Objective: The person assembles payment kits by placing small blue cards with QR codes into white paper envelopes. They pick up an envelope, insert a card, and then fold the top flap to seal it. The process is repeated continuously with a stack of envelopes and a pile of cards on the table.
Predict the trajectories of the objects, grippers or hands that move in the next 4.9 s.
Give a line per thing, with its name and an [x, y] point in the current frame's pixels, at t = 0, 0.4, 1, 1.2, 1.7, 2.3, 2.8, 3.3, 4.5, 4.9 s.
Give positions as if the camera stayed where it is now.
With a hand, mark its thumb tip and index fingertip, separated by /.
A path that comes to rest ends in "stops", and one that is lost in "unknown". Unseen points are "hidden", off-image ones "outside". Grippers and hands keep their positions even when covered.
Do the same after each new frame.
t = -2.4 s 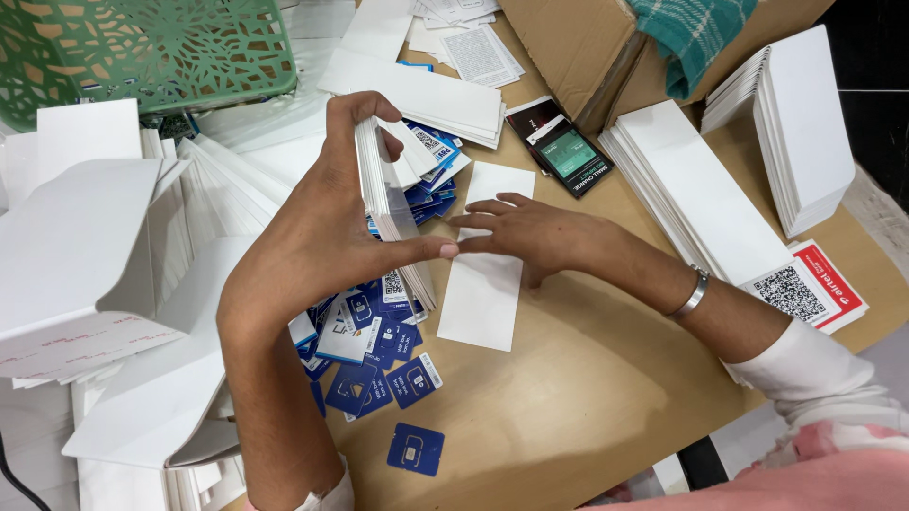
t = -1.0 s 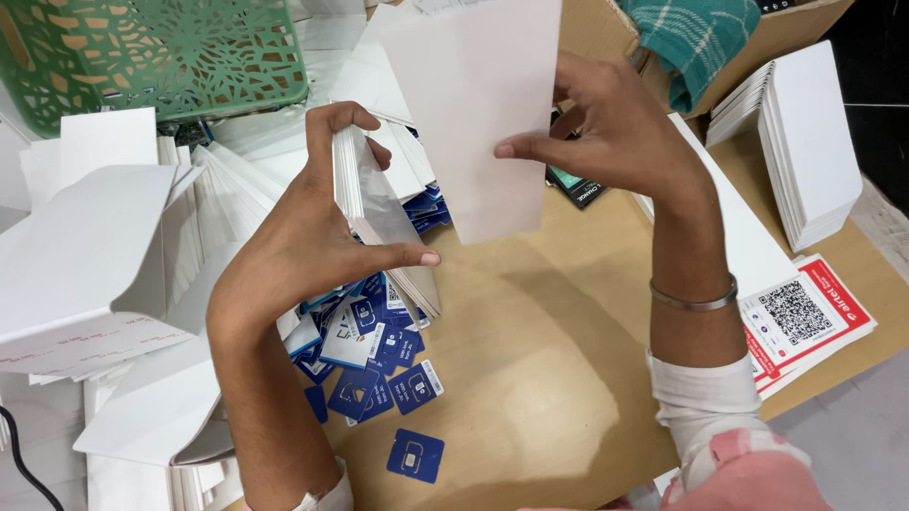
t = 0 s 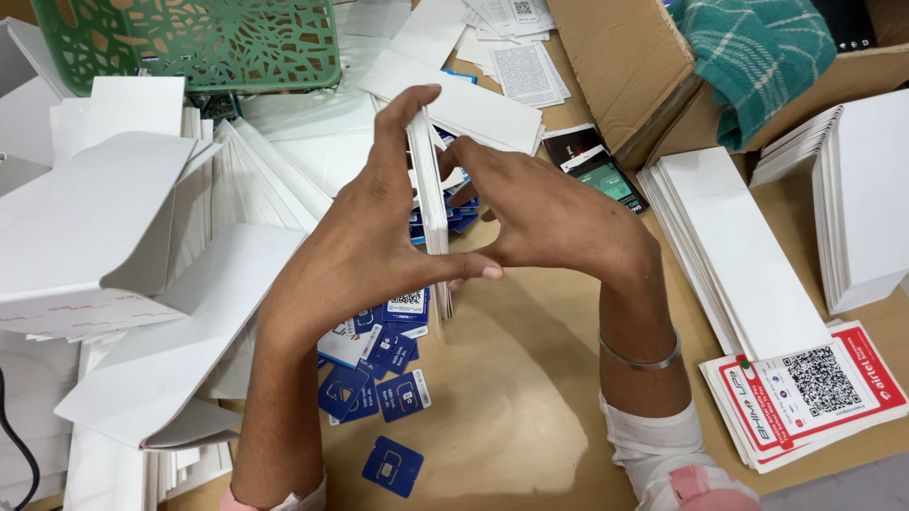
thick stack of white envelopes: [430, 213] [434, 201] [437, 195] [442, 189] [449, 189] [439, 192] [487, 232] [724, 237] [725, 226] [747, 234]
left hand: [498, 280]/[414, 87] [504, 277]/[423, 95] [506, 251]/[424, 93] [508, 253]/[444, 103] [510, 255]/[459, 107] [497, 231]/[411, 98] [522, 259]/[450, 105] [529, 288]/[468, 98] [531, 278]/[487, 123] [508, 265]/[460, 119]
right hand: [453, 276]/[442, 160] [439, 311]/[428, 143] [444, 282]/[431, 130] [445, 276]/[450, 139] [455, 295]/[459, 132] [460, 291]/[446, 136] [528, 347]/[532, 200] [718, 326]/[799, 247] [707, 271]/[779, 227] [631, 232]/[669, 171]

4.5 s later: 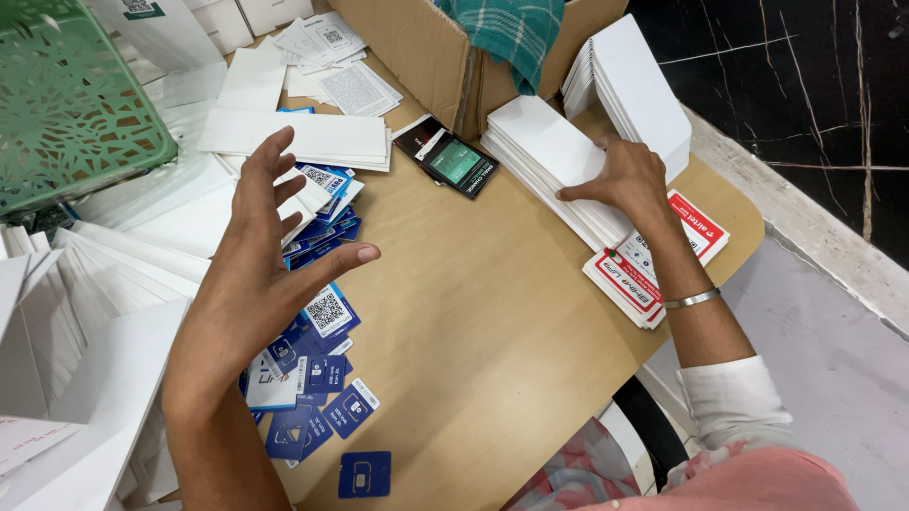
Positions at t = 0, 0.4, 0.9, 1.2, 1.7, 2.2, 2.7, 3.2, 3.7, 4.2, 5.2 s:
bundle of white envelopes: [298, 136] [298, 136] [272, 123] [269, 118] [269, 126] [276, 127] [270, 111] [226, 79] [221, 137] [134, 140] [207, 157]
white envelope: hidden hidden hidden hidden hidden hidden hidden [312, 135] [312, 135] [312, 135] [280, 102]
left hand: [380, 254]/[286, 132] [355, 250]/[259, 136] [309, 235]/[200, 132] [287, 225]/[168, 125] [293, 225]/[184, 132] [298, 232]/[202, 139] [301, 238]/[202, 137] [330, 215]/[230, 110] [318, 231]/[214, 84] [288, 197]/[152, 91] [332, 236]/[187, 110]
right hand: [562, 204]/[601, 150] [484, 192]/[490, 131] [365, 180]/[356, 168] [369, 154]/[353, 136] [370, 182]/[364, 124] [377, 185]/[382, 123] [367, 155]/[369, 69] [329, 143]/[302, 34] [319, 228]/[220, 107] [345, 172]/[311, 64] [361, 150]/[366, 61]

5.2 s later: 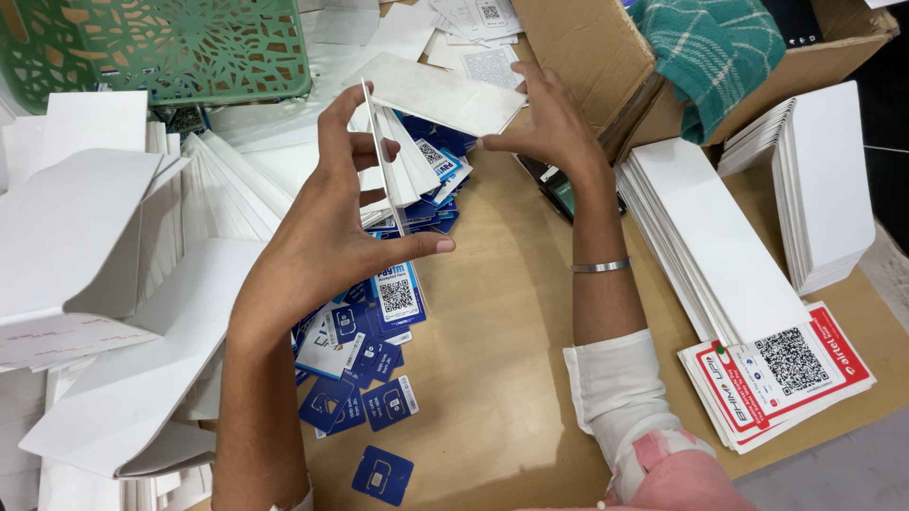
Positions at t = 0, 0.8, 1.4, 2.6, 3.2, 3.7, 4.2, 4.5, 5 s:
bundle of white envelopes: [386, 163] [390, 174] [405, 181] [360, 201] [372, 210] [388, 216] [396, 219] [384, 210] [383, 218]
white envelope: [440, 97] [513, 119] [426, 219] hidden hidden hidden hidden hidden hidden
white envelope: [401, 34] [401, 34] [401, 34] [396, 41] [425, 23] [463, 138] [443, 187] hidden hidden
left hand: [452, 251]/[357, 87] [456, 260]/[361, 78] [469, 268]/[382, 85] [422, 262]/[313, 70] [430, 264]/[327, 71] [449, 274]/[354, 76] [456, 282]/[368, 77] [446, 292]/[365, 84] [445, 279]/[366, 94]
right hand: [484, 152]/[520, 63] [477, 119]/[551, 12] [402, 210]/[423, 39] [368, 98]/[332, 78] [421, 48]/outside [427, 187]/[463, 60] [398, 250]/[419, 100] [384, 253]/[393, 108] [428, 155]/[444, 163]

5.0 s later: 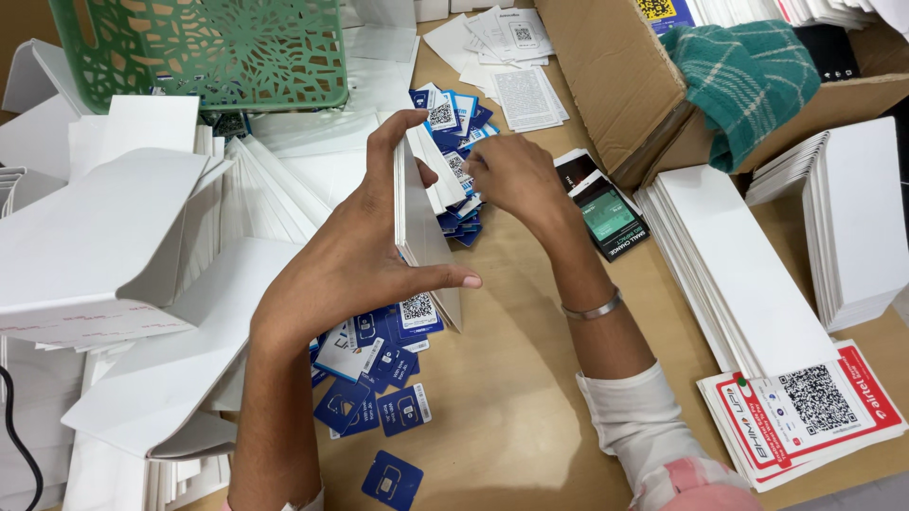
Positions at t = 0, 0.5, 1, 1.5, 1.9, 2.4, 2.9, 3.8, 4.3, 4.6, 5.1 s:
bundle of white envelopes: [422, 227] [421, 225] [422, 227] [420, 230] [424, 231] [461, 226] [489, 213] [460, 215] [455, 206] [455, 210] [458, 215]
white envelope: [438, 168] [444, 168] [481, 131] [585, 125] [537, 198] hidden [507, 205] [514, 204] [506, 210] [554, 191] [526, 189]
left hand: [479, 290]/[414, 107] [473, 288]/[413, 107] [475, 292]/[413, 110] [476, 291]/[410, 111] [482, 290]/[413, 109] [521, 291]/[446, 111] [509, 238]/[456, 105] [501, 252]/[428, 104] [502, 254]/[423, 92] [519, 254]/[426, 89] [528, 290]/[434, 94]
right hand: [462, 167]/[477, 175] [462, 187]/[488, 202] [550, 119]/[558, 130] [653, 28]/[659, 35] [571, 89]/[588, 84] [492, 133]/[487, 106] [451, 174]/[430, 129] [529, 236]/[493, 149] [513, 262]/[480, 147] [521, 251]/[522, 118] [504, 253]/[473, 113]

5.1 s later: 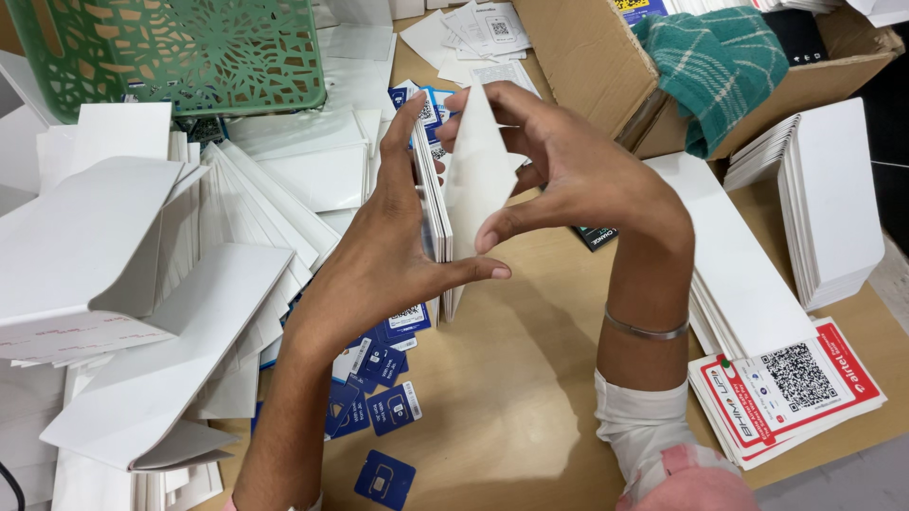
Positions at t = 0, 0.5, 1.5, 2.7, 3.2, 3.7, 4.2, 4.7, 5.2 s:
bundle of white envelopes: [436, 213] [428, 217] [418, 218] [424, 220] [425, 215] [419, 218] stops
white envelope: [455, 172] [463, 174] [450, 160] [508, 76] [467, 204] hidden hidden hidden hidden
left hand: [508, 284]/[406, 93] [493, 264]/[392, 89] [484, 266]/[383, 91] [488, 268]/[388, 94] [494, 275]/[395, 93] [468, 258]/[383, 91] [473, 257]/[392, 84] [461, 261]/[382, 94] [466, 261]/[385, 91]
right hand: [483, 248]/[446, 111] [468, 172]/[443, 103] [474, 193]/[433, 133] [474, 108]/[538, 3] [433, 207]/[460, 103] [452, 136]/[423, 106] [489, 195]/[480, 152] [450, 243]/[411, 164] [487, 184]/[464, 162]

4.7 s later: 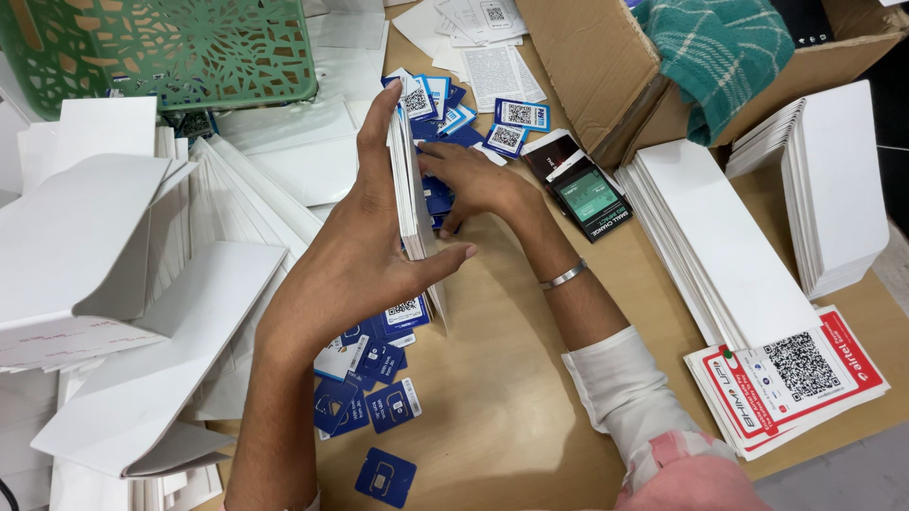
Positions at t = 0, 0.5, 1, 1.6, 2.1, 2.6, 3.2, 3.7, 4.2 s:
bundle of white envelopes: [413, 210] [413, 213] [407, 214] [408, 217] [418, 214] [429, 211] [443, 212] [443, 216] [418, 229]
white envelope: hidden hidden hidden [465, 107] [543, 161] [468, 211] hidden hidden hidden
bunch of blue QR cards: [454, 149] [457, 167] [465, 148] [453, 171] stops
left hand: [458, 259]/[375, 86] [463, 258]/[377, 83] [459, 258]/[371, 83] [462, 260]/[371, 88] [471, 260]/[387, 84] [488, 265]/[399, 84] [477, 266]/[412, 99] [503, 273]/[422, 89] [471, 282]/[407, 115]
right hand: [448, 238]/[406, 157] [484, 177]/[461, 155] [412, 188]/[418, 195] [519, 84]/[522, 84] [549, 61]/[563, 35] [467, 97]/[443, 82] [436, 108]/[399, 64] [487, 51]/[437, 42] [415, 191]/[421, 182]

